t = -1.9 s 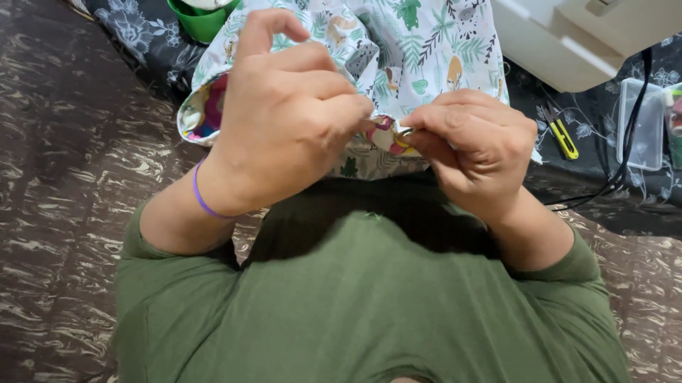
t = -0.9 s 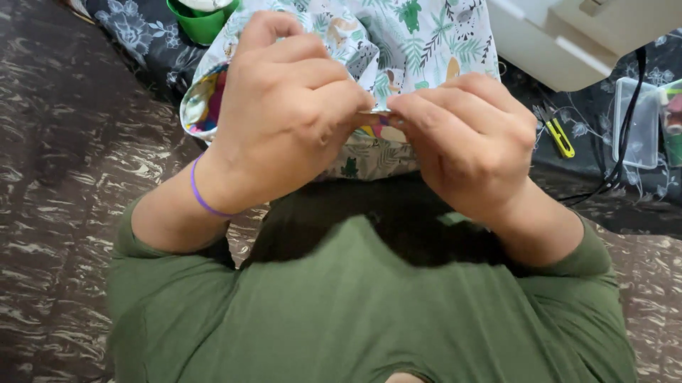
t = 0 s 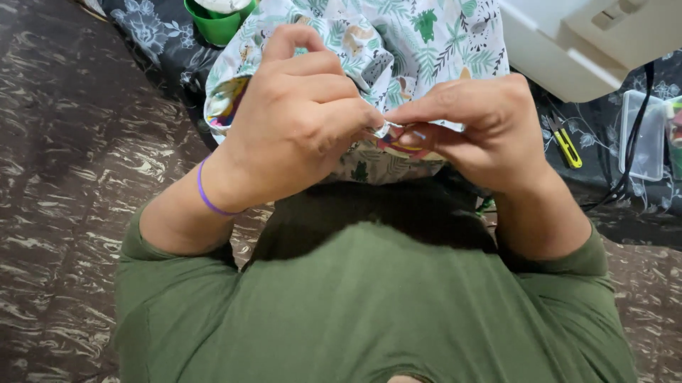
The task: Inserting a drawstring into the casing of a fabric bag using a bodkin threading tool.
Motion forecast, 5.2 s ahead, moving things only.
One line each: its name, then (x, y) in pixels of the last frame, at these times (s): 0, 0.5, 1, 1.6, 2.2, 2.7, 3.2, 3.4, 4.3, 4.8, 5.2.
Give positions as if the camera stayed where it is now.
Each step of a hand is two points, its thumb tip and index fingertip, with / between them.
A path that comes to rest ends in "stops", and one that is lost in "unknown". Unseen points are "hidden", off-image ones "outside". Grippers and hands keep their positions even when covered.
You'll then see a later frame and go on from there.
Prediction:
leaf-print fabric bag with colorful lining: (378, 72) (372, 72) (370, 74) (370, 77) (367, 75) (364, 70) (350, 64) stops
left hand: (378, 99)/(372, 121) (381, 120)/(390, 76) (379, 101)/(357, 120) (357, 104)/(362, 114) (318, 105)/(322, 108) (353, 85)/(341, 97) (330, 99)/(329, 94) (330, 93)/(330, 94) (350, 97)/(344, 59) (342, 94)/(328, 97) (349, 102)/(327, 78)
right hand: (394, 138)/(389, 118) (392, 119)/(388, 120) (388, 119)/(390, 121) (394, 120)/(393, 110) (438, 94)/(423, 93) (385, 94)/(381, 88) (369, 69)/(381, 73) (368, 79)/(378, 80) (363, 84)/(362, 90) (346, 95)/(353, 96) (356, 81)/(356, 88)

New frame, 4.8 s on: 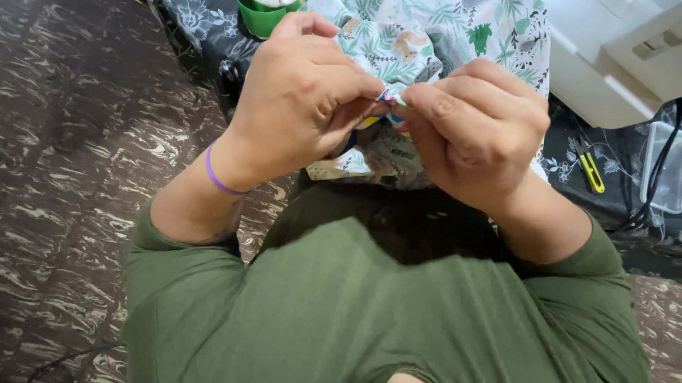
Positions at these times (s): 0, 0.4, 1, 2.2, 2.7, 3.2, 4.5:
leaf-print fabric bag with colorful lining: (403, 72) (405, 72) (406, 71) (421, 91) (363, 81) (376, 86) (398, 92)
left hand: (394, 97)/(378, 99) (399, 106)/(384, 80) (373, 102)/(359, 107) (337, 60)/(327, 89) (256, 129)/(257, 97) (363, 11)/(338, 1) (429, 95)/(397, 90)
right hand: (402, 99)/(406, 100) (409, 85)/(408, 92) (422, 90)/(412, 93) (466, 151)/(520, 64) (405, 45)/(401, 56) outside/(448, 29) (430, 111)/(426, 84)

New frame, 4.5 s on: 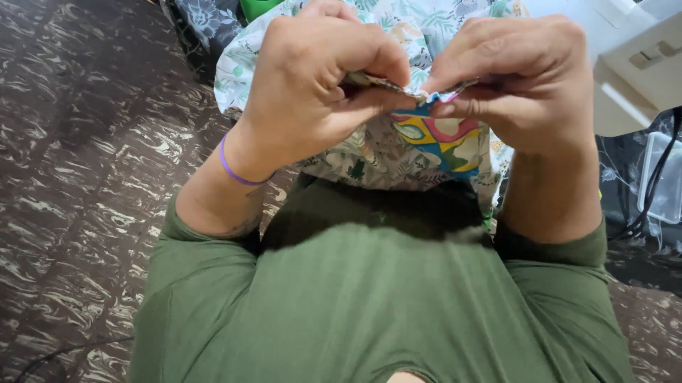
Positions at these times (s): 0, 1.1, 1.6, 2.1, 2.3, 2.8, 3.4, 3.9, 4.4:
leaf-print fabric bag with colorful lining: (400, 90) (391, 79) (400, 83) (387, 79) (396, 75) (400, 76) (400, 82) (394, 91) (418, 89)
green ribbon drawstring: hidden hidden hidden hidden hidden hidden (504, 216) (540, 218) (565, 210)
left hand: (429, 94)/(398, 88) (400, 86)/(388, 86) (401, 101)/(386, 74) (391, 97)/(389, 85) (403, 89)/(393, 87) (384, 74)/(375, 86) (270, 65)/(301, 45) (216, 16)/(239, 22) outside/(259, 25)
right hand: (430, 109)/(427, 84) (423, 97)/(431, 81) (416, 105)/(412, 82) (414, 80)/(421, 81) (419, 82)/(424, 78) (418, 83)/(427, 73) (525, 87)/(501, 55) (595, 117)/(572, 101) (621, 171)/(620, 115)

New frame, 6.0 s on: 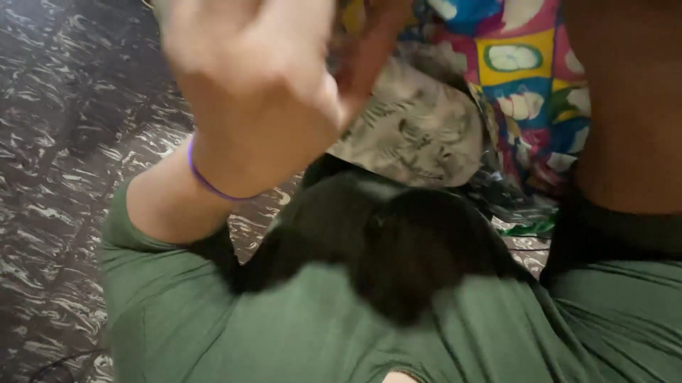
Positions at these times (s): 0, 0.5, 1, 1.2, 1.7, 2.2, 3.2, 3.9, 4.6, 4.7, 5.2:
leaf-print fabric bag with colorful lining: (448, 90) (446, 102) (445, 114) (449, 119) (446, 128) (427, 126) (421, 136) (419, 127) (425, 127) (421, 122) (446, 118)

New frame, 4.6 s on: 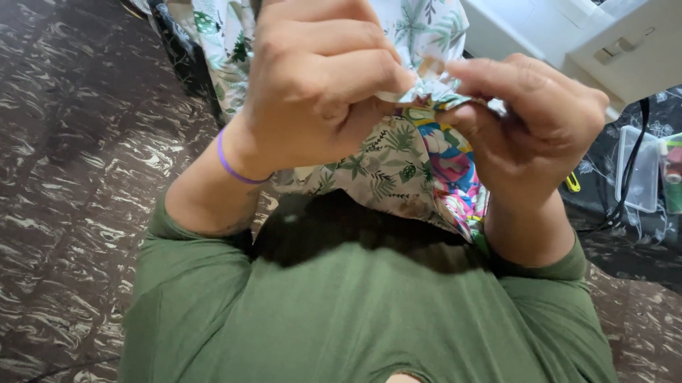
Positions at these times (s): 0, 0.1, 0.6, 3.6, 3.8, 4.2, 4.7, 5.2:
leaf-print fabric bag with colorful lining: (389, 122) (385, 118) (405, 113) (396, 114) (364, 97) (354, 54) (368, 77) (363, 76)
green ribbon drawstring: hidden hidden hidden (469, 272) (446, 266) (462, 234) (463, 226) (460, 221)
left hand: (405, 68)/(400, 91) (394, 61)/(383, 88) (337, 63)/(336, 70) (199, 76)/(184, 86) (108, 25)/(162, 59) (451, 108)/(463, 100) (451, 140)/(444, 130) (450, 136)/(450, 132)
right hand: (449, 108)/(450, 76) (445, 109)/(450, 83) (554, 77)/(548, 43) unknown

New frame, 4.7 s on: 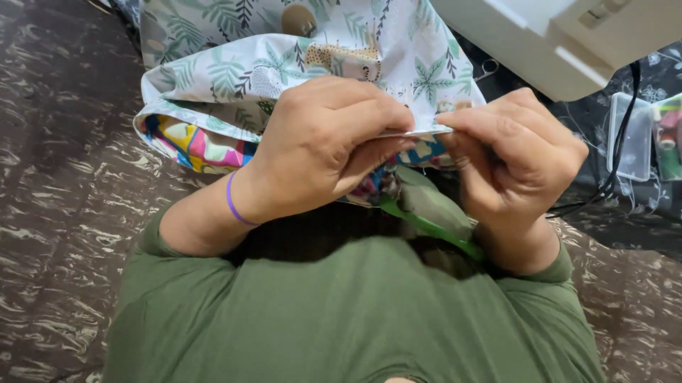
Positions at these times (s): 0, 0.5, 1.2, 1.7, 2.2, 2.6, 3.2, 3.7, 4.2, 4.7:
leaf-print fabric bag with colorful lining: (320, 74) (315, 74) (307, 82) (313, 77) (318, 85) (312, 83) (306, 84) (309, 83) (315, 76) (315, 72)
left hand: (410, 138)/(406, 126) (409, 134)/(412, 128) (408, 154)/(395, 143) (386, 130)/(391, 136) (398, 136)/(408, 135) (410, 141)/(404, 142) (402, 129)/(401, 136) (399, 129)/(402, 146) (388, 110)/(386, 126) (397, 92)/(398, 111)
right hand: (446, 122)/(442, 120) (416, 139)/(423, 123) (414, 161)/(412, 138) (449, 134)/(443, 129) (442, 137)/(440, 134) (433, 142)/(427, 142) (437, 128)/(424, 135) (415, 160)/(423, 151) (448, 122)/(445, 119) (425, 123)/(427, 111)

